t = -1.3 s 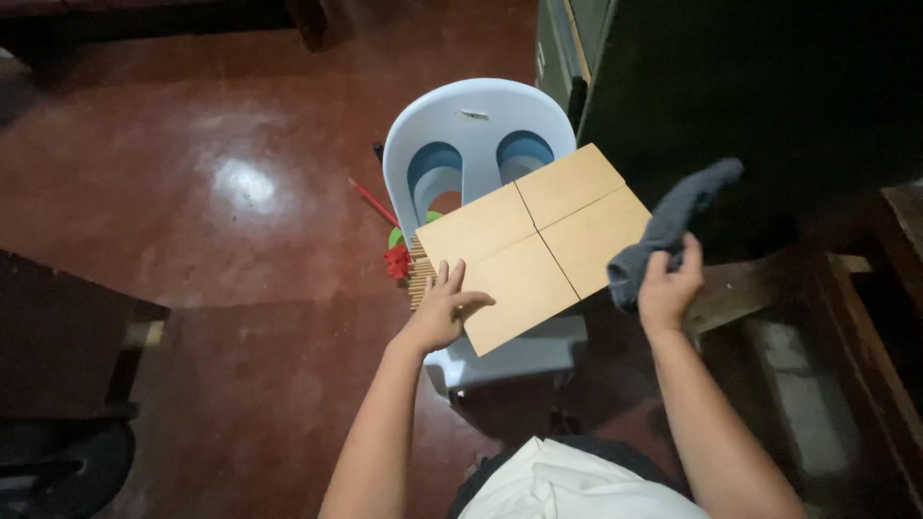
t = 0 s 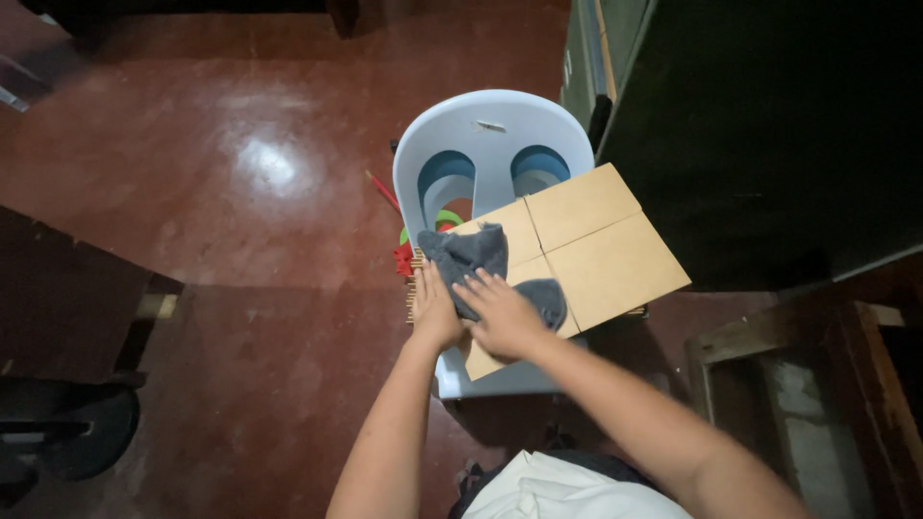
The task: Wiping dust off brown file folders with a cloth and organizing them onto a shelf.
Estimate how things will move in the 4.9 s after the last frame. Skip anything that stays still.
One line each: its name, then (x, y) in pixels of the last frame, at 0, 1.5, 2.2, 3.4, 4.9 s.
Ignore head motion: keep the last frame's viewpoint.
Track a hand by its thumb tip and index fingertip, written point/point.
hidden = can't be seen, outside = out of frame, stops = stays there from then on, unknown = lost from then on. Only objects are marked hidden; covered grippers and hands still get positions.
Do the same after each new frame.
dark gray cloth: (479, 265) (507, 326) (649, 313) hidden (605, 298)
brown file folder with elastic cord: (551, 267) (549, 266) (542, 266) (579, 281) outside
left hand: (478, 328)/(434, 265) (474, 321)/(439, 266) (483, 326)/(471, 326) (453, 323)/(452, 304) (895, 386)/(898, 337)
right hand: (475, 324)/(454, 287) (547, 376)/(523, 351) (640, 336)/(653, 306) (720, 339)/(700, 307) outside

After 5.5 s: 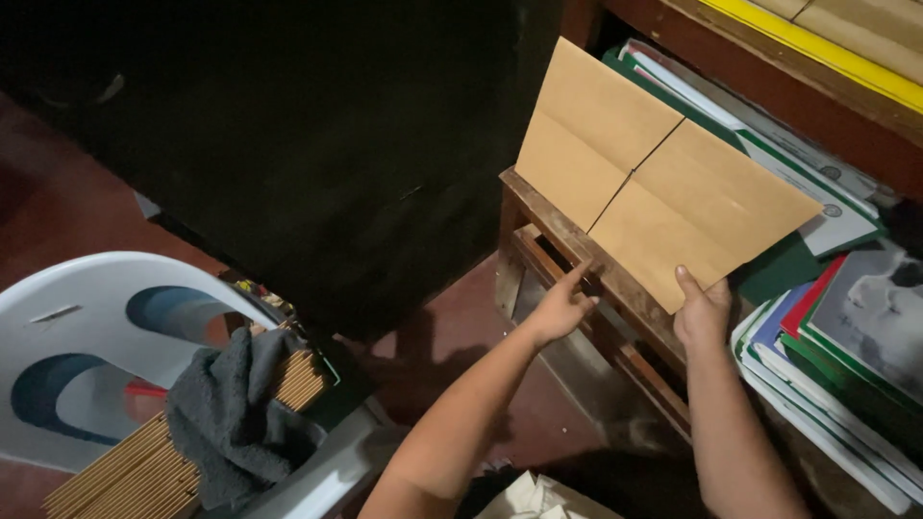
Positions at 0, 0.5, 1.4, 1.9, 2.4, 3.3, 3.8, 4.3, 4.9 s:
dark gray cloth: (235, 414) (235, 414) (235, 414) (235, 414) (235, 414) (239, 357) (235, 368) stops
brown file folder with elastic cord: (637, 173) (661, 175) (659, 173) (632, 166) (632, 166) hidden hidden hidden hidden
left hand: (603, 304)/(597, 263) (583, 295)/(578, 262) (604, 294)/(601, 256) (553, 307)/(550, 260) (353, 344)/(333, 304) (222, 466)/(199, 446) (204, 467)/(206, 453) (198, 501)/(196, 478) (188, 488)/(185, 486)
right hand: (679, 257)/(702, 249) (701, 264)/(724, 260) (677, 292)/(745, 287) (557, 326)/(588, 276) (380, 359)/(344, 306) (285, 411)/(242, 392) (290, 417)/(241, 401) (295, 428)/(239, 413) (298, 425)/(242, 414)

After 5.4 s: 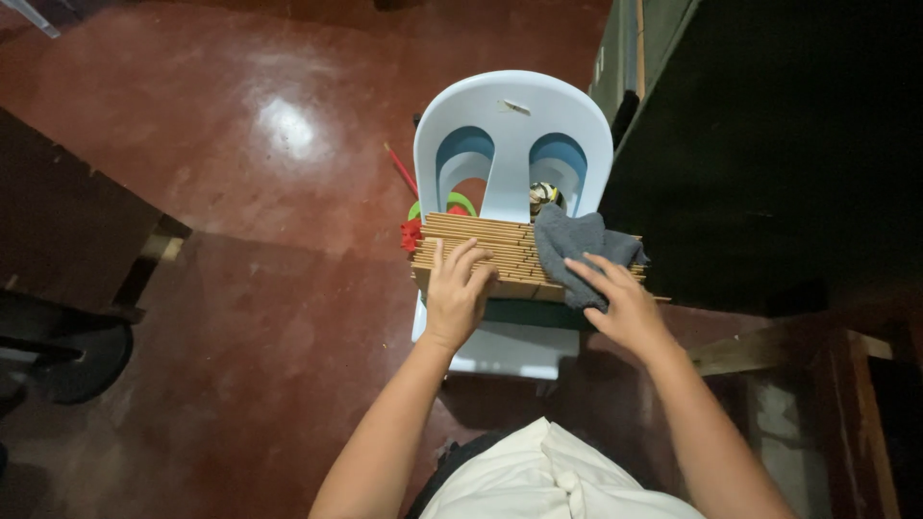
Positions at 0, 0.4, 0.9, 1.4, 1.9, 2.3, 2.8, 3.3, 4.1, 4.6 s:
dark gray cloth: (580, 249) (676, 242) (673, 268) (681, 212) (636, 234) (514, 264) (615, 240) (628, 241) (597, 185) (570, 171)
brown file folder with elastic cord: hidden (560, 245) (591, 171) (556, 237) (546, 240) (563, 234) (542, 254) (560, 255) (546, 252) (545, 254)
left hand: (502, 274)/(495, 273) (502, 204)/(439, 175) (496, 246)/(505, 227) (510, 279)/(507, 275) (492, 271)/(499, 271) (483, 284)/(498, 284) (489, 285)/(480, 288) (525, 259)/(476, 220) (499, 247)/(479, 216) (495, 248)/(474, 216)
right hand: (591, 312)/(567, 265) (685, 275)/(664, 216) (670, 226)/(690, 210) (634, 275)/(661, 237) (589, 292)/(595, 251) (515, 348)/(501, 303) (608, 309)/(597, 271) (642, 291)/(646, 264) (561, 223)/(567, 194) (549, 199)/(553, 173)

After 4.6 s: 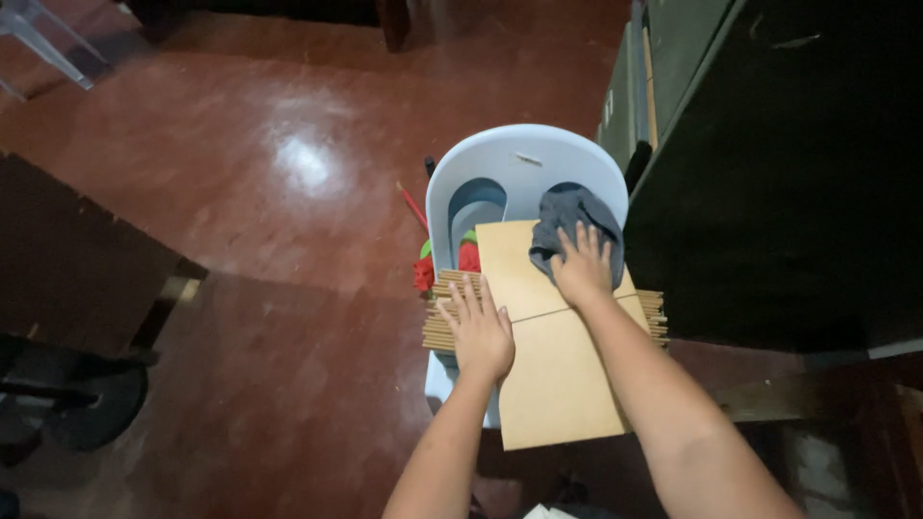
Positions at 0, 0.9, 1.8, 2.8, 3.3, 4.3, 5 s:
dark gray cloth: (577, 231) (641, 293) (635, 297) (775, 325) (590, 315) (545, 301) (541, 279)
brown file folder with elastic cord: (555, 317) (565, 318) (565, 319) (564, 290) (567, 308) (579, 310) (579, 309)
left hand: (504, 312)/(483, 279) (509, 312)/(486, 282) (605, 445)/(627, 361) (466, 295)/(462, 291) (476, 303)/(462, 300) (468, 303)/(458, 294) (467, 305)/(464, 303)
right hand: (558, 257)/(560, 231) (646, 343)/(647, 304) (641, 351)/(629, 322) (763, 331)/(795, 324) (572, 337)/(609, 298) (513, 334)/(510, 300) (508, 289)/(510, 258)

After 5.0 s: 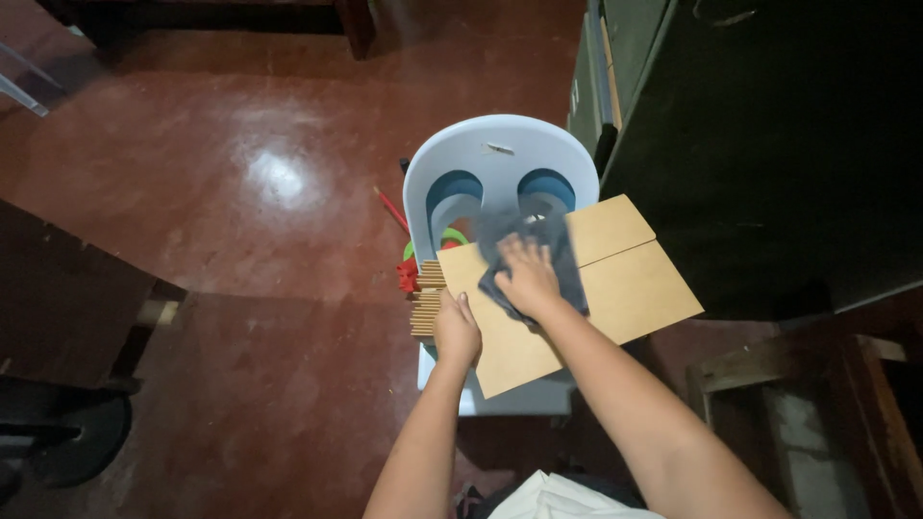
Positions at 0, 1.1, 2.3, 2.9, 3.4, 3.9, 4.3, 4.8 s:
dark gray cloth: (531, 262) (485, 210) (661, 265) (590, 300) (593, 302) stops
brown file folder with elastic cord: (570, 288) (568, 295) (565, 297) (440, 249) (551, 287) (671, 344) outside outside
left hand: (461, 294)/(458, 292) (464, 298)/(458, 297) (461, 297)/(462, 295) (316, 318)/(314, 299) (394, 293)/(397, 272) (510, 287)/(518, 263) (739, 341)/(744, 300) outside
right hand: (500, 275)/(499, 245) (549, 238)/(545, 208) (657, 305)/(669, 280) (553, 333)/(564, 299) (752, 309)/(701, 292) (789, 413)/(785, 386) outside outside

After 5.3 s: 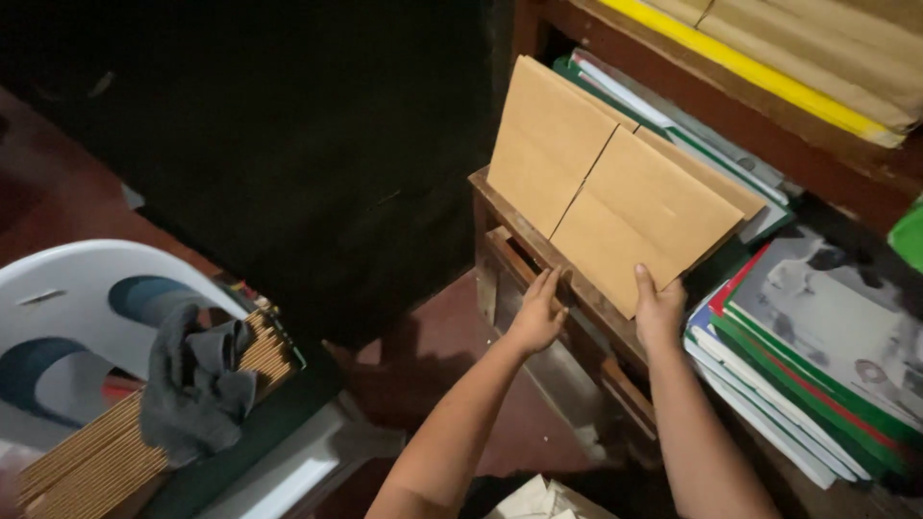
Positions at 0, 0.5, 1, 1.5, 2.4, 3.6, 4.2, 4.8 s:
brown file folder with elastic cord: (588, 182) (591, 184) (588, 177) (589, 178) (502, 226) outside outside outside
left hand: (566, 312)/(561, 267) (590, 304)/(583, 251) (580, 294)/(567, 244) (580, 296)/(564, 246) (452, 270)/(448, 266) outside outside outside
right hand: (640, 261)/(651, 260) (639, 278)/(679, 273) (610, 325)/(661, 288) (628, 289)/(705, 275) (549, 330)/(549, 316) (248, 491)/(268, 507) outside outside

